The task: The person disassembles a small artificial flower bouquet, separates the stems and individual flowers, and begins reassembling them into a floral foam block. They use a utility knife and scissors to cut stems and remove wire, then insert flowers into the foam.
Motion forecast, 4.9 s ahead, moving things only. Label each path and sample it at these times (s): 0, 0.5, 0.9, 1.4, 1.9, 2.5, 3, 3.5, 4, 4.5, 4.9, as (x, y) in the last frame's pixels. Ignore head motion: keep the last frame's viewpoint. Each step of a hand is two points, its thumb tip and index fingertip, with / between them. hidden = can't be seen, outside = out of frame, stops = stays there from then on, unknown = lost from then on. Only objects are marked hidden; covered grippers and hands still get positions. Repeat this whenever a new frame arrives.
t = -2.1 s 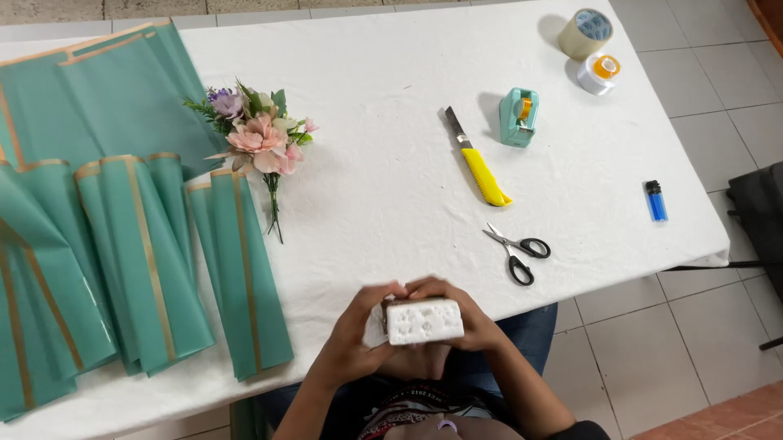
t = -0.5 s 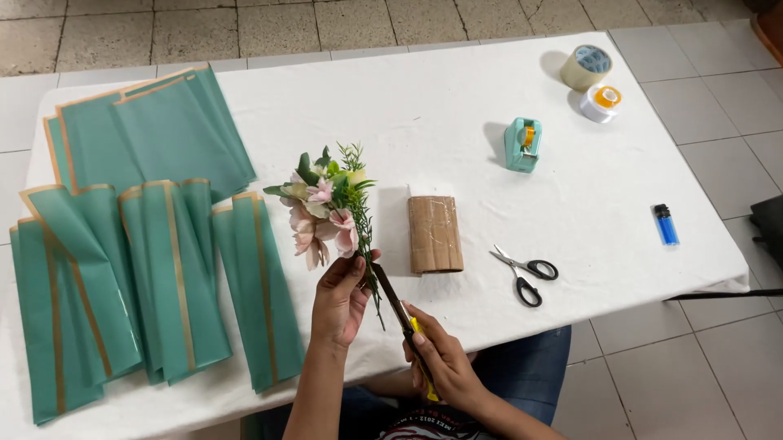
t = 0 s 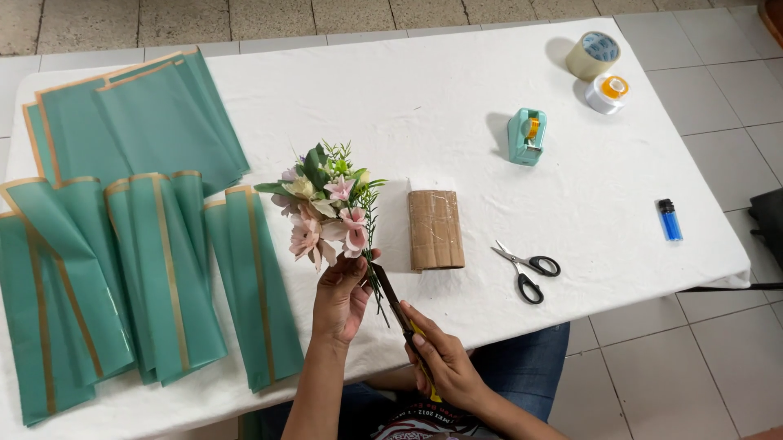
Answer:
yellow utility knife: (414, 335) (419, 333) (414, 345) (400, 322) (391, 310) (389, 308) (396, 313) (393, 311) stops
artificial flower bouquet: (328, 211) (319, 218) (315, 219) (329, 225) (325, 229) (327, 230) (314, 223) (317, 226) (322, 228) stops
left hand: (367, 263)/(362, 259) (356, 265)/(351, 256) (354, 267)/(352, 258) (367, 279)/(359, 254) (366, 281)/(335, 247) (367, 286)/(342, 254) (359, 281)/(335, 248) (364, 283)/(334, 247) (368, 284)/(342, 252) stops
right hand: (417, 337)/(404, 302) (423, 319)/(418, 351) (412, 353)/(403, 308) (405, 334)/(396, 292) (401, 338)/(394, 296) (404, 348)/(394, 308) (414, 346)/(404, 307) (407, 340)/(399, 301) stops

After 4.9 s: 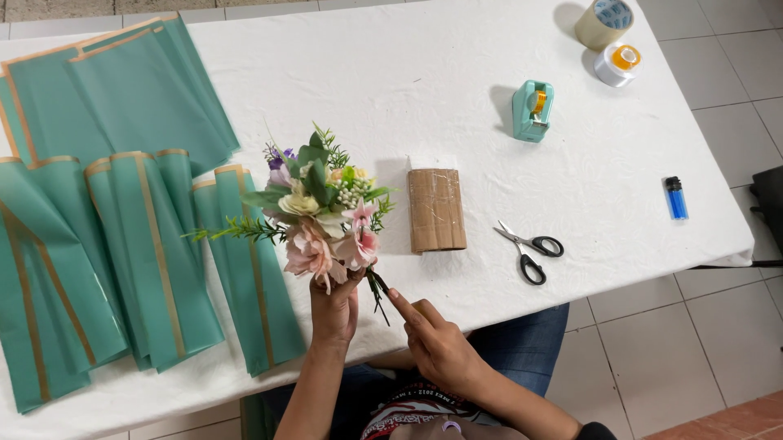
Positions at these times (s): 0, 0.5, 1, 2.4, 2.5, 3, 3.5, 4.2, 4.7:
yellow utility knife: (390, 297) (391, 296) (391, 304) (705, 197) (696, 198) (644, 131) (652, 111) (648, 124) (648, 124)
black-handled scissors: (529, 249) (529, 249) (529, 249) (529, 249) (529, 249) (529, 249) (529, 249) (536, 283) (422, 369)
artificial flower bouquet: (321, 213) (332, 221) (328, 225) (339, 228) (336, 228) (332, 227) (333, 227) (314, 215) (329, 233)
left hand: (366, 270)/(340, 238) (370, 276)/(340, 243) (368, 279)/(342, 247) (365, 277)/(358, 259) (364, 276)/(359, 260) (355, 279)/(348, 253) (359, 279)/(349, 251) (357, 266)/(334, 234) (375, 303)/(365, 275)
right hand: (408, 329)/(394, 290) (410, 339)/(396, 297) (414, 343)/(396, 303) (731, 188)/(710, 201) (699, 190)/(692, 205) (629, 148)/(633, 125) (662, 132)/(664, 126) (537, 302)/(549, 289) (443, 388)/(428, 394)

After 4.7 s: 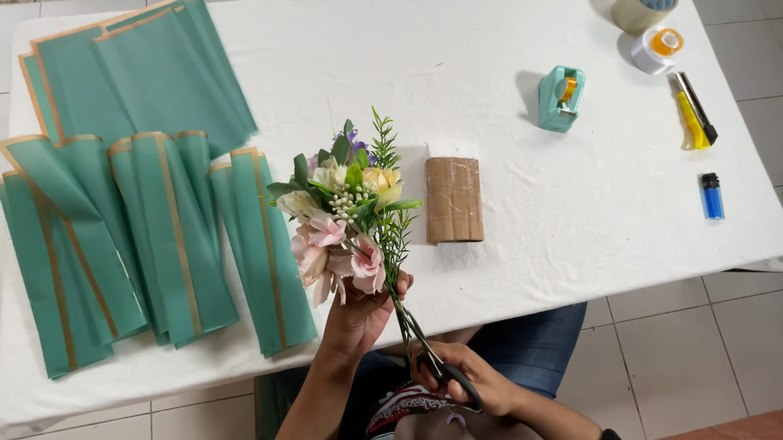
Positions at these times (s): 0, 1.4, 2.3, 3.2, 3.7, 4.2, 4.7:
black-handled scissors: (434, 363) (434, 365) (569, 210) stops
artificial flower bouquet: (344, 220) (356, 240) (352, 219) (383, 148) (360, 153) stops
slender green fern sprig: hidden hidden hidden (277, 171) (305, 179) hidden hidden
left hand: (388, 293)/(379, 264) (398, 312)/(389, 289) (384, 263)/(371, 259) (317, 221)/(320, 215) (355, 223)/(357, 225) (361, 232)/(348, 224) (352, 250)/(342, 241)
right hand: (454, 383)/(438, 387) (436, 388)/(438, 386) (565, 227)/(591, 217) (376, 182)/(388, 158) (364, 248)/(369, 240) (456, 271)/(464, 269) (610, 403)/(618, 417)

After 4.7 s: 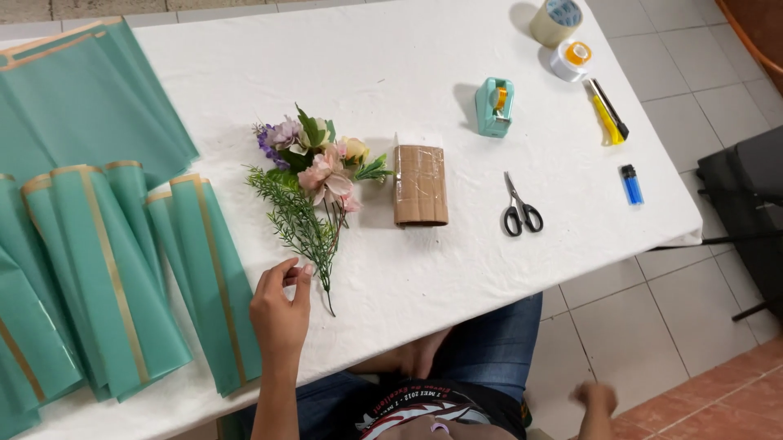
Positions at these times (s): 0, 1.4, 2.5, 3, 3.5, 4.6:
cardboard-wrapped white foam block: (420, 181) (406, 259) (435, 321) (481, 303) (471, 299) (392, 343)
black-handled scissors: (519, 208) (519, 208) (519, 208) (519, 208) (519, 208) (430, 345)
left hand: (308, 269)/(297, 261) (409, 274)/(380, 234) (420, 296)/(415, 283) (430, 308)/(423, 277) (439, 330)/(423, 276) (390, 322)/(384, 287)
right hand: (574, 386)/(583, 398) (393, 273)/(395, 227) (456, 287)/(434, 296) (442, 300)/(430, 308) (445, 287)/(438, 285) (415, 379)/(438, 350)

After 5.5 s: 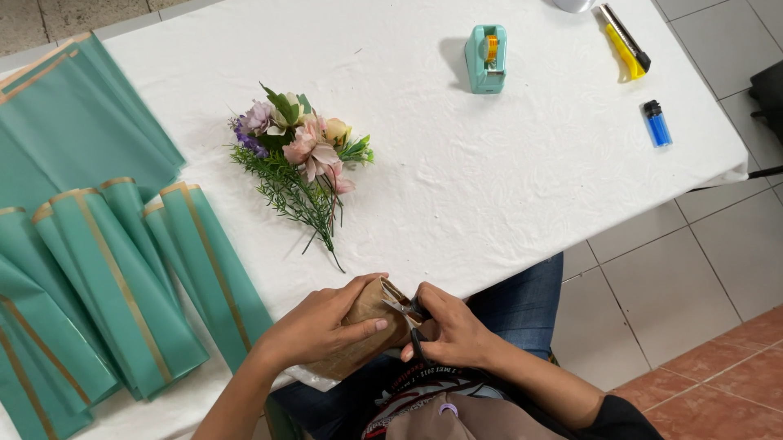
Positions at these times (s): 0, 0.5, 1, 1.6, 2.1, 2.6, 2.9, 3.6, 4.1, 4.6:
cardboard-wrapped white foam block: (352, 334) (365, 329) (366, 330) (364, 328) (280, 306) (247, 318) (270, 311) (385, 279) (387, 280) (350, 312)
black-handled scissors: (410, 315) (412, 311) (412, 310) (447, 273) (465, 226) stops
left hand: (387, 323)/(389, 278) (386, 323)/(387, 276) (387, 324)/(386, 275) (387, 322)/(370, 275) (303, 310)/(268, 271) (264, 316)/(223, 284) (285, 309)/(244, 276) (406, 375)/(426, 339) (418, 357)/(414, 321) (342, 316)/(318, 281)
right hand: (398, 356)/(428, 321) (403, 350)/(427, 314) (404, 349)/(433, 315) (437, 290)/(448, 281) (414, 262)/(415, 233) (367, 287)/(358, 275) (343, 271)/(341, 265) (506, 279)/(514, 288) (363, 301)/(387, 226) (355, 284)/(369, 249)

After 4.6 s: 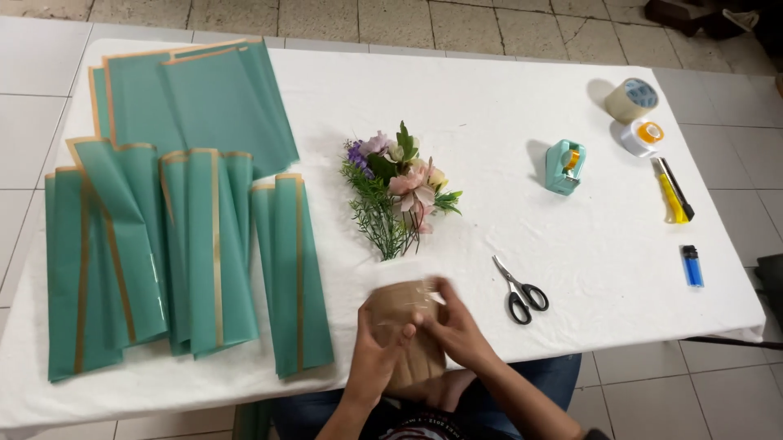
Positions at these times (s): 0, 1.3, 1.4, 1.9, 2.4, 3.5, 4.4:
cardboard-wrapped white foam block: (406, 330) (395, 314) (393, 314) (390, 314) (408, 310) (418, 244) (380, 240)
artificial flower bouquet: (396, 187) (402, 169) (404, 163) hidden hidden hidden hidden
purple flower spike with leaves: hidden (377, 170) (377, 170) (389, 190) (386, 220) stops
large peach-pink flower stem: hidden (435, 183) (441, 167) (462, 177) (461, 167) (514, 157) (514, 157)
lilac flower stem: hidden (453, 149) (453, 149) (453, 149) (453, 149) (492, 196) (538, 205)
left hand: (410, 328)/(382, 293) (399, 313)/(371, 295) (396, 315)/(370, 297) (391, 314)/(368, 296) (414, 317)/(394, 291) (432, 249)/(396, 222) (392, 243)/(337, 223)
right hand: (419, 306)/(434, 281) (424, 221)/(409, 213) (420, 196)/(412, 184) (428, 222)/(422, 230) (468, 206)/(469, 208) (515, 281)/(517, 292) (483, 240)/(489, 239)

